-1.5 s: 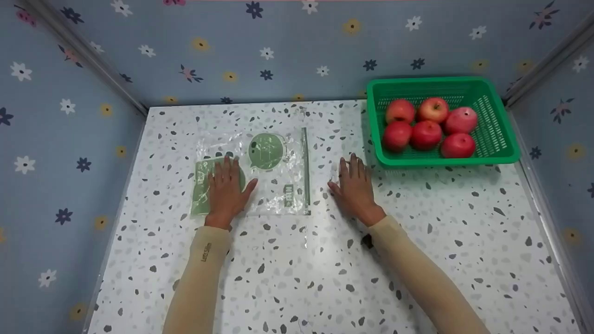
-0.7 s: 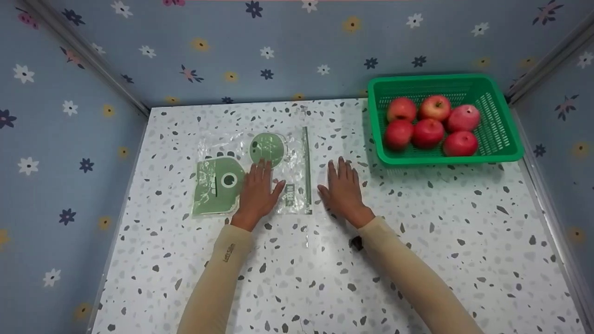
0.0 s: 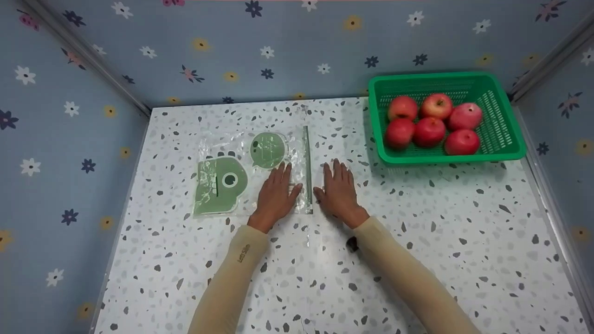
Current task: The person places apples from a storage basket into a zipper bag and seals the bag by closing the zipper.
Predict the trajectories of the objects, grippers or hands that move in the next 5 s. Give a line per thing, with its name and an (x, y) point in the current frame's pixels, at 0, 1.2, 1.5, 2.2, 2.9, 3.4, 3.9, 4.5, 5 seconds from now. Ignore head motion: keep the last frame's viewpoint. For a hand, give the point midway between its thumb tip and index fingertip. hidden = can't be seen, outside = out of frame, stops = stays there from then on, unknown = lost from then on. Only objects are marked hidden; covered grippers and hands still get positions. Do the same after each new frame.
clear zipper bag with green print: (254, 173) (254, 173) (256, 172) (258, 172) (265, 169) (272, 164) (277, 160) stops
left hand: (288, 170) (296, 172) (298, 171) (297, 172) (303, 169) (304, 164) (308, 163) stops
right hand: (315, 171) (309, 174) (308, 177) (307, 176) (316, 168) (324, 165) (328, 163) (332, 156) (345, 148)

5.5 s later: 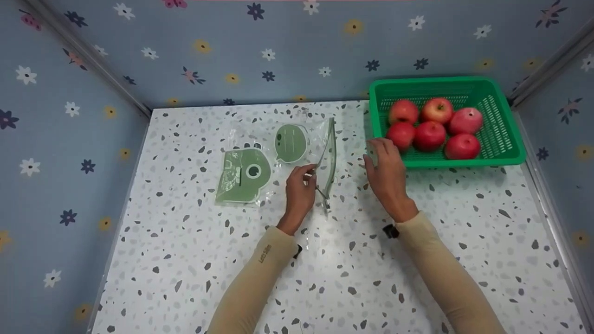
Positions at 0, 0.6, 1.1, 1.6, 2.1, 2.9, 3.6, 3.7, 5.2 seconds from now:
red apple: (401, 135) (401, 135) (401, 135) (401, 135) (401, 135) (394, 136) (394, 137) (394, 137) (391, 126)
right hand: (360, 144) (373, 139) (385, 133) (394, 131) (397, 132) (396, 132) (389, 132) (388, 132) (388, 122)

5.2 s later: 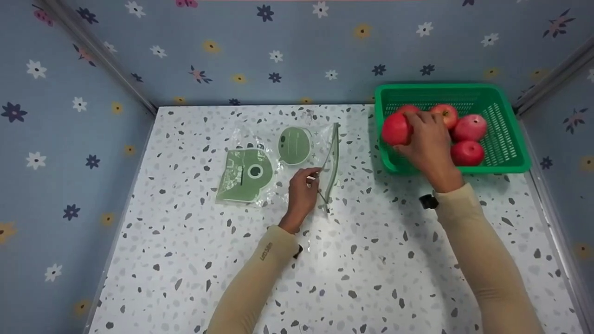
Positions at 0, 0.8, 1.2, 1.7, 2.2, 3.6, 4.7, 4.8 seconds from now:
red apple: (396, 130) (359, 147) (343, 160) (336, 167) (332, 169) (323, 169) (314, 164) (314, 164)
right hand: (393, 126) (355, 144) (339, 157) (331, 163) (327, 165) (322, 165) (335, 153) (338, 151)

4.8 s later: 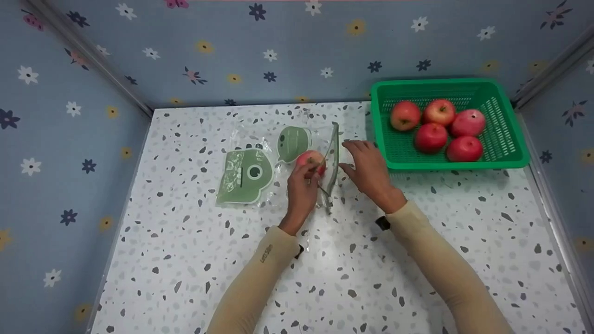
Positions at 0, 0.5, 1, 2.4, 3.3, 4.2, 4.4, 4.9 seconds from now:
red apple: (431, 137) (431, 137) (431, 137) (427, 136) (426, 136) (422, 139) (420, 139) (414, 134)
right hand: (335, 150) (364, 137) (387, 131) (425, 134) (425, 133) (418, 136) (415, 136) (409, 130)

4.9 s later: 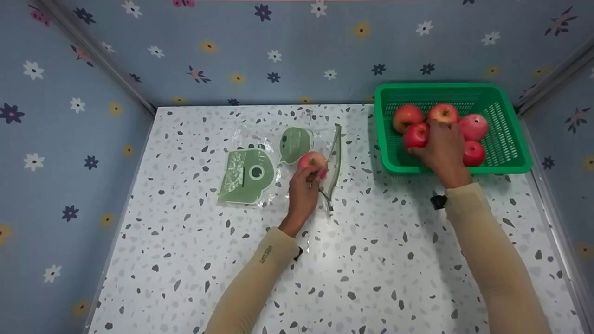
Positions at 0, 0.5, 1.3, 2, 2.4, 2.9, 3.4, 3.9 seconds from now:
red apple: (417, 137) (406, 132) (367, 145) (343, 165) (339, 168) (334, 168) (328, 169) (328, 171)
right hand: (412, 133) (402, 127) (364, 142) (339, 161) (335, 165) (327, 163) (322, 164) (324, 167)

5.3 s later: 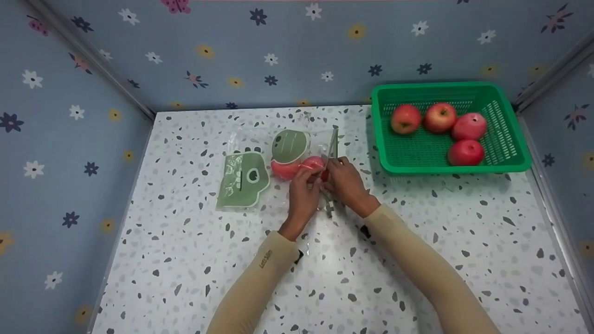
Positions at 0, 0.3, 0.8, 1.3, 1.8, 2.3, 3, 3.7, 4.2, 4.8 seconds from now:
right hand: (315, 165) (321, 164) (346, 150) (384, 136) (413, 136) (440, 140) (448, 151) (460, 153) (458, 153) (456, 147)

